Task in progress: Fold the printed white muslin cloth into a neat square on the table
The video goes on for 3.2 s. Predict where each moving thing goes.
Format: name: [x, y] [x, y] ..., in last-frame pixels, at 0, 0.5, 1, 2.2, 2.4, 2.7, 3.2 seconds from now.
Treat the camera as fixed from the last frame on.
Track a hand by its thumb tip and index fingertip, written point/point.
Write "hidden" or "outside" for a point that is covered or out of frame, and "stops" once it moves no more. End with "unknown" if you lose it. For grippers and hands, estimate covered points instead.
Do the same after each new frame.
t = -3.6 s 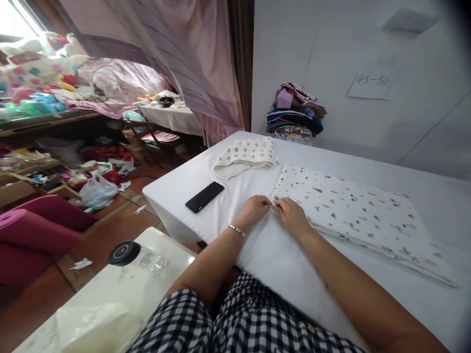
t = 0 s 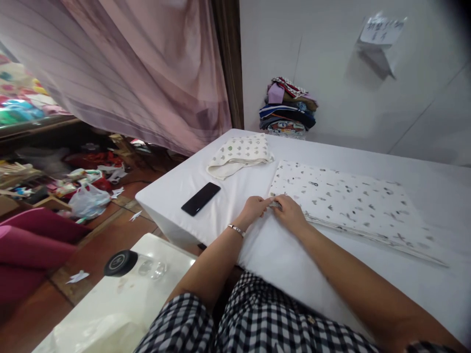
printed white muslin cloth: [339, 201] [337, 197] [331, 196] stops
left hand: [275, 197]/[266, 209] [268, 201]/[266, 209] [268, 199]/[264, 197] stops
right hand: [276, 206]/[272, 204] [301, 218]/[293, 214] [443, 261]/[429, 253] [423, 245]/[442, 255] [426, 240]/[444, 249] [421, 241]/[444, 255] [423, 244]/[441, 252]

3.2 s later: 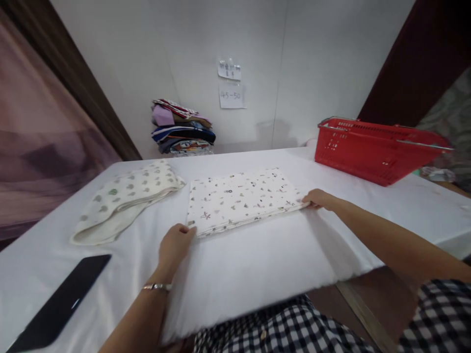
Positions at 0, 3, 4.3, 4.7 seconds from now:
printed white muslin cloth: [243, 198] [247, 145] [250, 193] [252, 198]
left hand: [194, 227]/[189, 234] [160, 115]/[159, 117] [193, 216]/[186, 216] [194, 227]/[188, 225]
right hand: [300, 203]/[306, 203] [301, 124]/[297, 122] [302, 192]/[302, 190] unknown

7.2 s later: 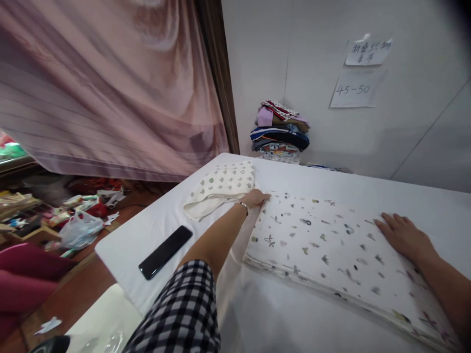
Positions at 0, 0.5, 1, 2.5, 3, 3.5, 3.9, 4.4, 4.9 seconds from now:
printed white muslin cloth: [333, 243] [333, 242] [331, 244] [331, 244] [331, 244] [344, 258] [340, 270] [341, 281] [342, 279]
left hand: [271, 195]/[265, 201] [265, 199]/[264, 203] [270, 192]/[266, 195] [284, 205]/[275, 193] [285, 205]/[276, 193] [287, 234]/[285, 219] [274, 265]/[278, 245] [275, 266]/[280, 251] [277, 268]/[281, 257]

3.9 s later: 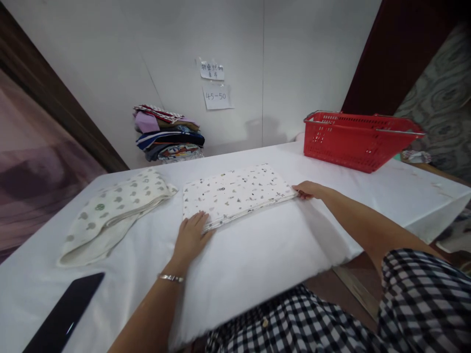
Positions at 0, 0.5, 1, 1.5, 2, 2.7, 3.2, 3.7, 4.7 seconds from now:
left hand: [212, 230]/[210, 218] [213, 229]/[213, 220] [214, 228]/[215, 222] [231, 218]/[233, 214] [243, 211]/[245, 213] stops
right hand: [291, 189]/[297, 193] [291, 190]/[295, 194] [293, 191]/[294, 192] [275, 200]/[271, 201] [275, 199]/[271, 201] [276, 200]/[272, 203] [272, 202]/[270, 205] [275, 200]/[272, 205] [272, 203]/[267, 204]

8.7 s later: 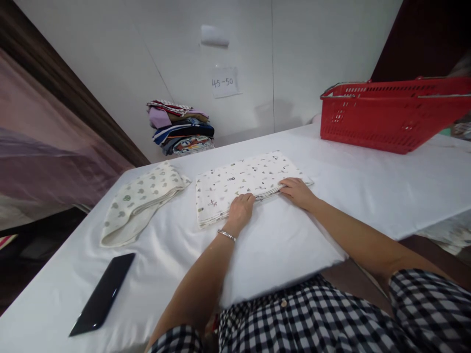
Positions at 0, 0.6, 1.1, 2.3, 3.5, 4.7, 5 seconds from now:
left hand: [250, 202]/[254, 202] [253, 203]/[256, 202] [252, 202]/[253, 207] [252, 202]/[256, 201] [258, 204]/[259, 202] [264, 205]/[264, 196] [261, 200]/[262, 199]

